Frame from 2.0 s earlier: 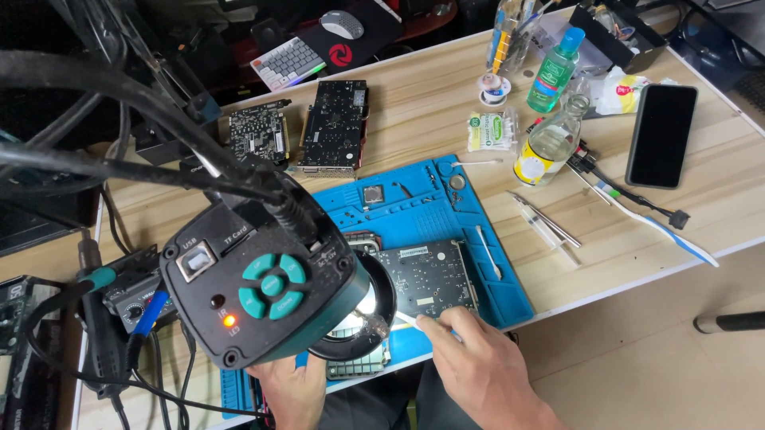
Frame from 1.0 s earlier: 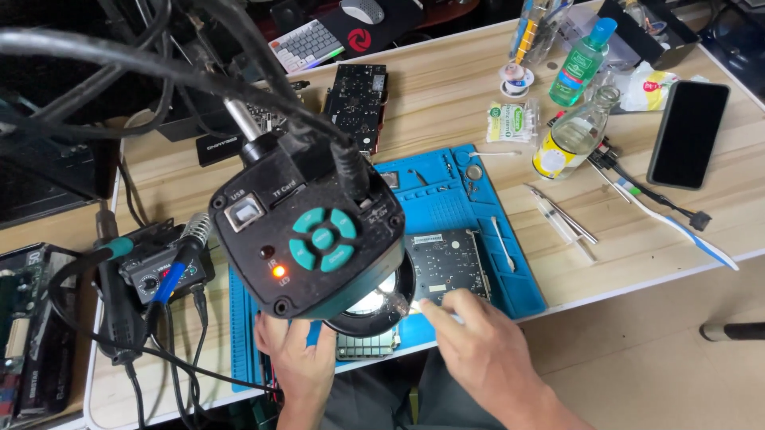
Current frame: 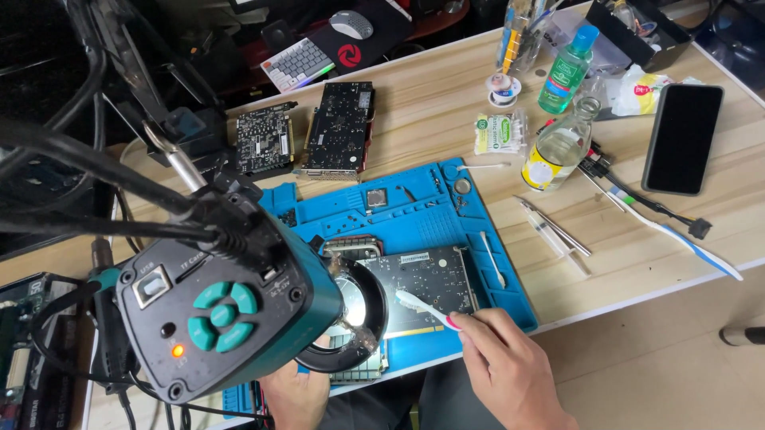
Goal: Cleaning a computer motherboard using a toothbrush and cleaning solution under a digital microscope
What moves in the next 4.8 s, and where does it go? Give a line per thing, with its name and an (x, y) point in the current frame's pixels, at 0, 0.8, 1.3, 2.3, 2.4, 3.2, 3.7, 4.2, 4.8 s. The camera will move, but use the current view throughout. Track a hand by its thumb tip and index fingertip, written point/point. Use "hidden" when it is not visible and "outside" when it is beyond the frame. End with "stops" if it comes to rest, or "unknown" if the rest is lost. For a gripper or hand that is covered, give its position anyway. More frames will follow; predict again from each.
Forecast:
white and pink toothbrush: (449, 320) (446, 324) (446, 325) (429, 335) (423, 338) (493, 292) (533, 266) (536, 254) (513, 247)
left hand: (322, 338)/(303, 316) (323, 342)/(306, 323) (318, 337)/(312, 321) (331, 336)/(325, 336) (332, 337)/(326, 337) (331, 337)/(326, 336) (330, 338)/(325, 336) (326, 335)/(319, 333) (323, 340)/(316, 338)
right hand: (466, 335)/(451, 316) (461, 337)/(448, 318) (460, 337)/(449, 318) (447, 340)/(427, 329) (439, 342)/(425, 336) (426, 349)/(411, 354) (549, 284)/(533, 262) (547, 270)/(538, 253) (523, 271)/(520, 257)

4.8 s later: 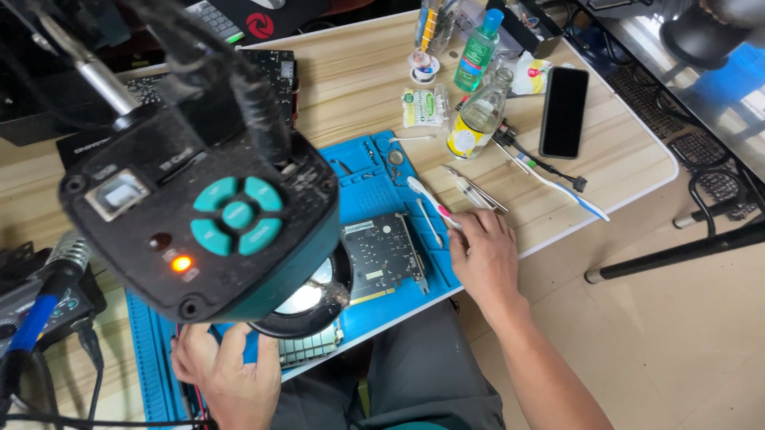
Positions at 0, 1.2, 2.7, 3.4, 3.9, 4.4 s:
white and pink toothbrush: (445, 213) (457, 228) (518, 60) (507, 71) (536, 29) hidden
left hand: (264, 329)/(255, 328) (276, 317)/(270, 318) (266, 329)/(256, 330) (272, 326)/(263, 325) (272, 326)/(263, 326) (273, 323)/(272, 325)
right hand: (455, 233)/(452, 220) (466, 234)/(461, 221) (565, 41)/(538, 36) (534, 59)/(515, 54) (587, 6)/(570, 7) unknown

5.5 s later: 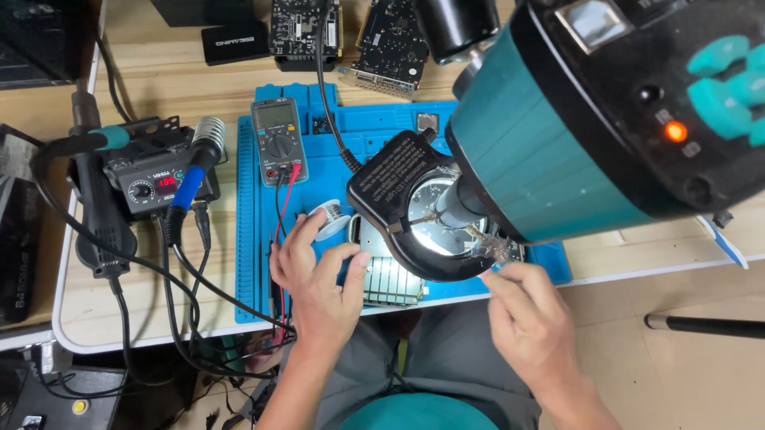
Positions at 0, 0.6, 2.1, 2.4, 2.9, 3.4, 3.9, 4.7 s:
white and pink toothbrush: (488, 272) (474, 280) (459, 288) (446, 288) (486, 267) (493, 269) (487, 260) (465, 271)
left hand: (365, 254)/(362, 255) (366, 255)/(361, 256) (366, 257)/(360, 260) (367, 258)/(360, 263) (367, 258)/(361, 265) (368, 257)/(358, 264) (357, 258)/(348, 261) (354, 254)/(341, 261)
right hand: (507, 286)/(483, 275) (496, 296)/(475, 284) (477, 300)/(461, 287) (482, 306)/(464, 291) (516, 291)/(497, 275) (522, 292)/(507, 276) (515, 282)/(502, 265) (494, 287)/(482, 270)

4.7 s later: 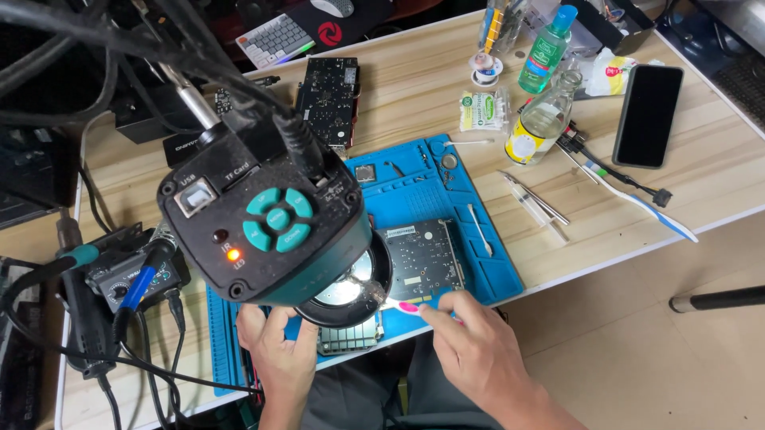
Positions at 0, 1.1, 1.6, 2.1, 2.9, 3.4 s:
white and pink toothbrush: (409, 307) (417, 301) (398, 314) (422, 298) (406, 314) (403, 320)
left hand: (313, 311)/(303, 320) (325, 309)/(317, 317) (325, 309)/(312, 323) (326, 309)/(311, 312) stops
right hand: (438, 317)/(423, 303) (447, 319)/(426, 308) (427, 333)/(415, 317) (452, 315)/(434, 302) (434, 324)/(414, 315) (427, 330)/(407, 321)

